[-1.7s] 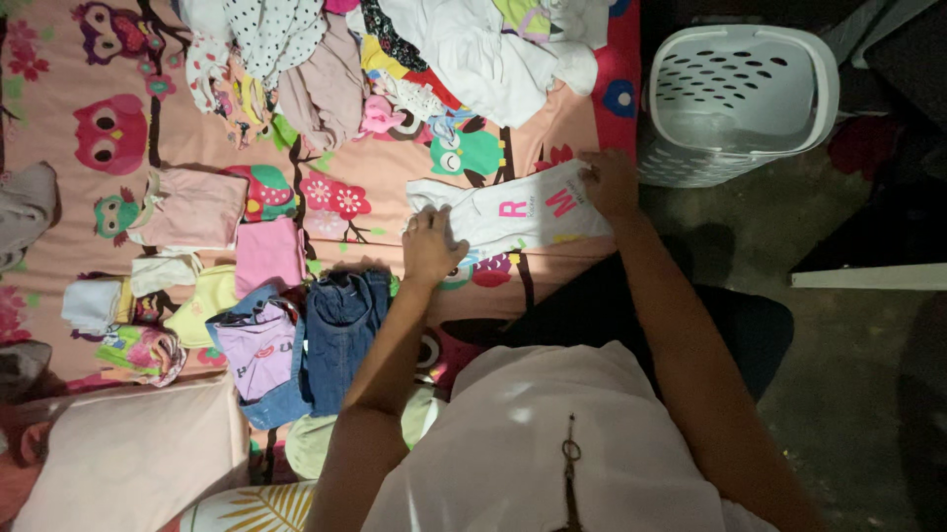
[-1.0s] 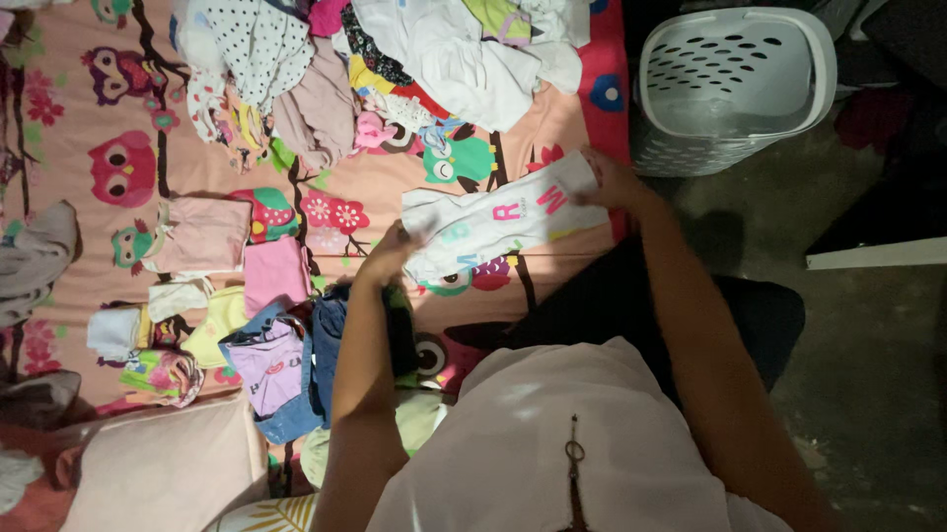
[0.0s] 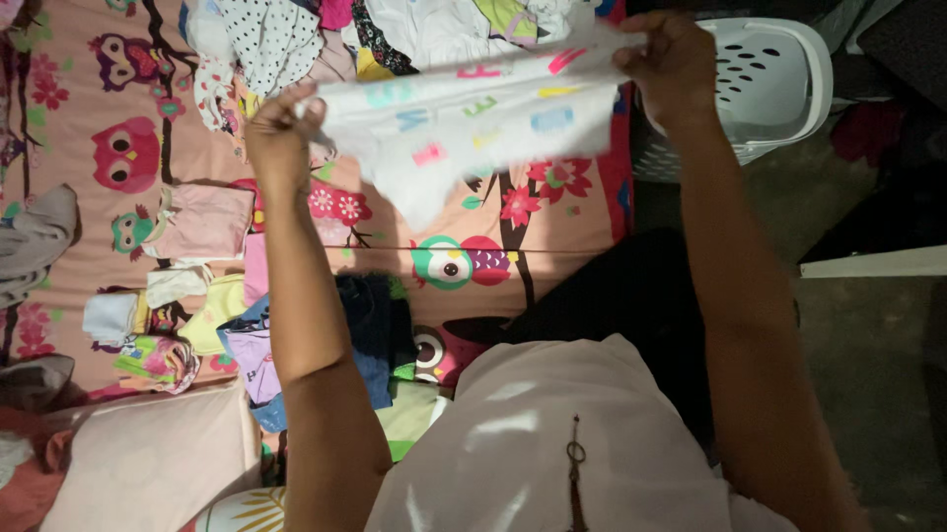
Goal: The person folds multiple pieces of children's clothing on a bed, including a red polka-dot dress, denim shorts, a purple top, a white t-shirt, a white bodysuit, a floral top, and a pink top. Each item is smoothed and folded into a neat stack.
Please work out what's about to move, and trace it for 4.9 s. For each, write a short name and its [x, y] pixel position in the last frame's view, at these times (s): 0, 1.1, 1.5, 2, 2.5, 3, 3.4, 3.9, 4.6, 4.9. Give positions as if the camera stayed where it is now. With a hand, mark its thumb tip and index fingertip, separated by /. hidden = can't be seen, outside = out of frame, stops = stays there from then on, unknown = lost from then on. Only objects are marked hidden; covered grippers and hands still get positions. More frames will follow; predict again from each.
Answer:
white shirt with colorful letters: [471, 118] [496, 185] [496, 187] [496, 186] [502, 192] [497, 188] [510, 180] [509, 192] [508, 204] [505, 205]
left hand: [324, 109]/[314, 92] [419, 247]/[420, 235] [425, 255]/[421, 205] [419, 264]/[410, 205] [482, 239]/[466, 210] [420, 234]/[397, 213] [433, 204]/[416, 195] [434, 152]/[409, 132] [423, 239]/[438, 228] [456, 220]/[456, 205]
right hand: [620, 54]/[631, 30] [582, 206]/[583, 192] [583, 199]/[574, 165] [587, 210]/[587, 168] [532, 229]/[538, 208] [577, 196]/[594, 171] [499, 204]/[495, 191] [571, 140]/[578, 114] [592, 188]/[589, 180] [556, 198]/[552, 186]

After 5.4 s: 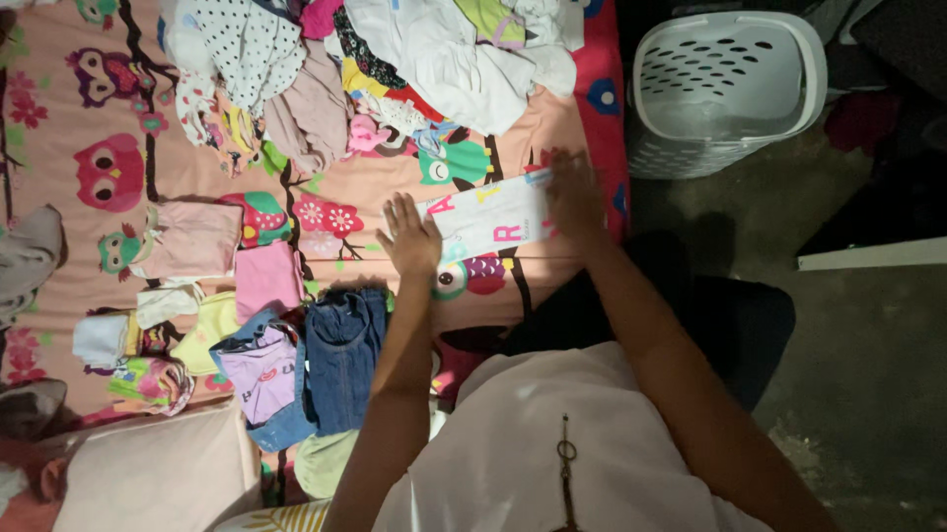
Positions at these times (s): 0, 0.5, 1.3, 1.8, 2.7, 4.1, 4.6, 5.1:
white shirt with colorful letters: [488, 219] [486, 216] [431, 231] [432, 237] [409, 235] [147, 257] [167, 244] [167, 244]
left hand: [428, 215]/[404, 192] [528, 219]/[517, 188] [410, 236]/[403, 222] [449, 235]/[439, 203] [387, 222]/[399, 215] [128, 268]/[97, 296] [190, 209]/[152, 211] [436, 95]/[439, 60]
right hand: [550, 184]/[558, 154] [564, 188]/[588, 178] [453, 244]/[444, 218] [473, 223]/[482, 191] [461, 284]/[449, 284] [499, 248]/[489, 239] [509, 246]/[501, 237] [528, 244]/[518, 230]

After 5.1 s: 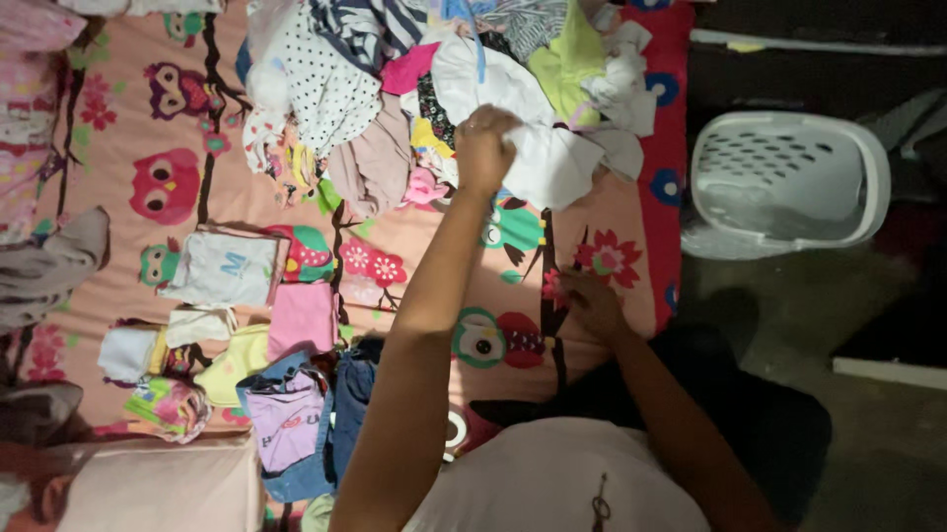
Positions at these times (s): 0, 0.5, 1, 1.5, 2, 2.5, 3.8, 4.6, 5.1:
white shirt with dark GIRL print: [515, 126] [516, 166] [514, 209] [517, 239] [525, 249] [522, 264] [518, 203] [515, 226] [517, 228]
left hand: [505, 148]/[513, 119] [474, 131]/[492, 133] [432, 215]/[406, 219] [599, 284]/[595, 269] [488, 205]/[464, 191] [467, 238]/[456, 247] [418, 240]/[411, 245] [441, 270]/[430, 273] [458, 267]/[429, 251]
right hand: [570, 294]/[562, 278] [561, 191]/[566, 170] [625, 255]/[614, 239] [618, 266]/[639, 251] [615, 261]/[649, 231] [608, 246]/[628, 234] [617, 206]/[626, 182] [599, 233]/[601, 220] [593, 234]/[602, 215]

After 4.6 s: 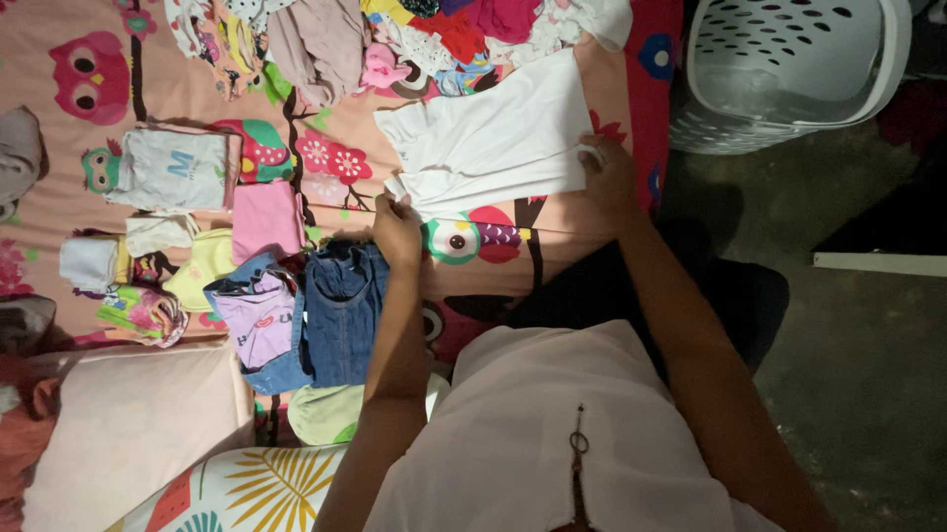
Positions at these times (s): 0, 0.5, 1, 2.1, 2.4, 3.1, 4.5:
white shirt with dark GIRL print: [491, 140] [496, 140] [497, 140] [494, 141] [501, 137] [504, 134] [508, 186]
left hand: [406, 198]/[395, 202] [424, 196]/[391, 179] [438, 222]/[431, 206] [440, 217]/[418, 182] [440, 208]/[418, 180] [513, 193]/[494, 159] [417, 143]/[402, 144]
right hand: [583, 153]/[586, 138] [576, 155]/[587, 132] [567, 180]/[574, 156] [572, 182]/[575, 140] [497, 201]/[492, 169] [531, 181]/[530, 148] [572, 115]/[583, 102]

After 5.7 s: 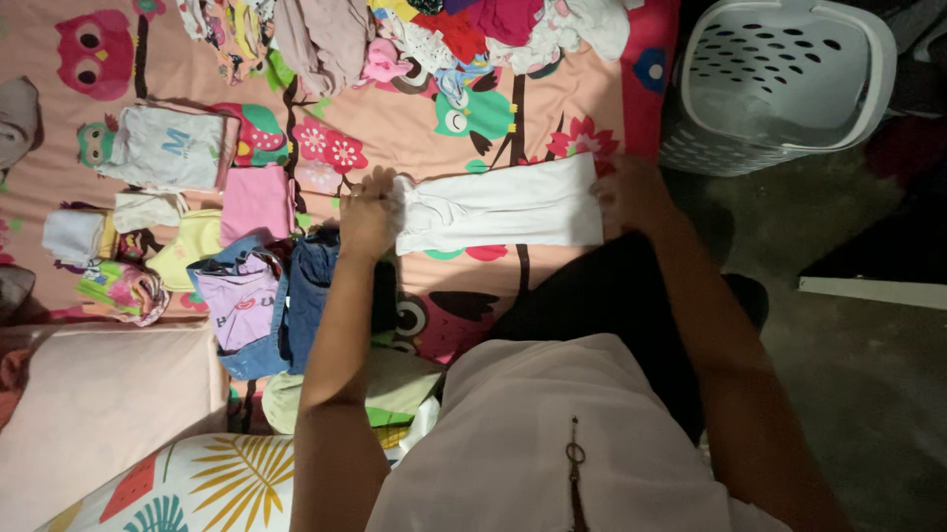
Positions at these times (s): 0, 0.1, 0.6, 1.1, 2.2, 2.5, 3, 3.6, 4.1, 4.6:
white shirt with dark GIRL print: [497, 205] [502, 206] [494, 208] [496, 203] [465, 200] [438, 213] [427, 211] [432, 212] [416, 201] [165, 151]
left hand: [399, 206]/[396, 191] [421, 209]/[415, 185] [449, 199]/[424, 172] [408, 174]/[393, 175] [460, 190]/[471, 176] [421, 216]/[416, 193] [442, 218]/[433, 189] [418, 207]/[446, 213] [393, 183]/[406, 169] [126, 163]/[147, 132]
right hand: [603, 202]/[598, 187] [591, 189]/[581, 173] [533, 186]/[549, 152] [573, 187]/[605, 172] [487, 193]/[485, 177] [469, 215]/[461, 191] [457, 236]/[459, 199] [464, 205]/[481, 205] [462, 249]/[453, 246] [486, 243]/[480, 228]

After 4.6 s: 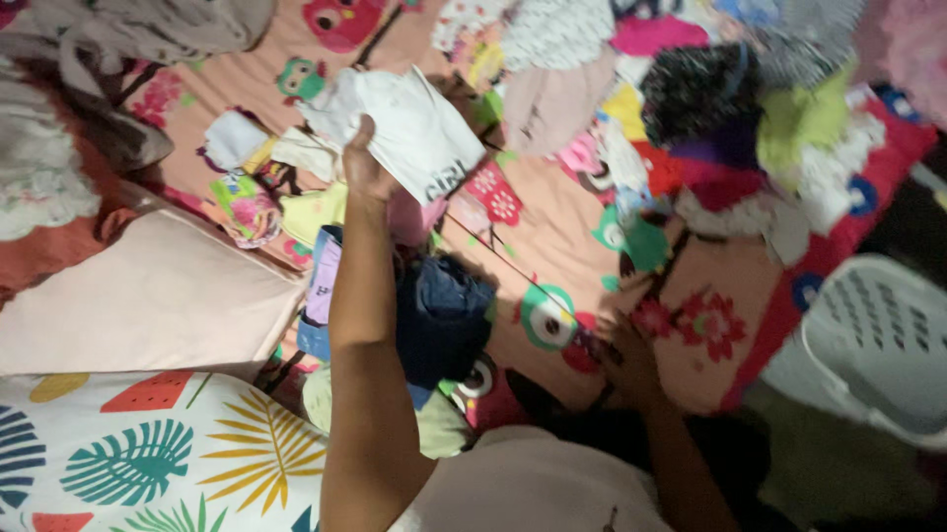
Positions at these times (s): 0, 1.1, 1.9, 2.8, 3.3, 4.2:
white shirt with dark GIRL print: [410, 130] [357, 111] [386, 116] stops
black floral top: [698, 92] [698, 92] [698, 92] [626, 313] [663, 307] [734, 288]
left hand: [368, 117]/[397, 102] [342, 117]/[319, 122] [626, 117]/[612, 96] [654, 264]/[663, 242] [624, 259]/[645, 246] [615, 241]/[659, 199]
right hand: [597, 352]/[599, 336] [586, 350]/[586, 335] [589, 347]/[587, 332] [680, 324]/[694, 285] [766, 329]/[766, 321] [922, 363]/[936, 341]

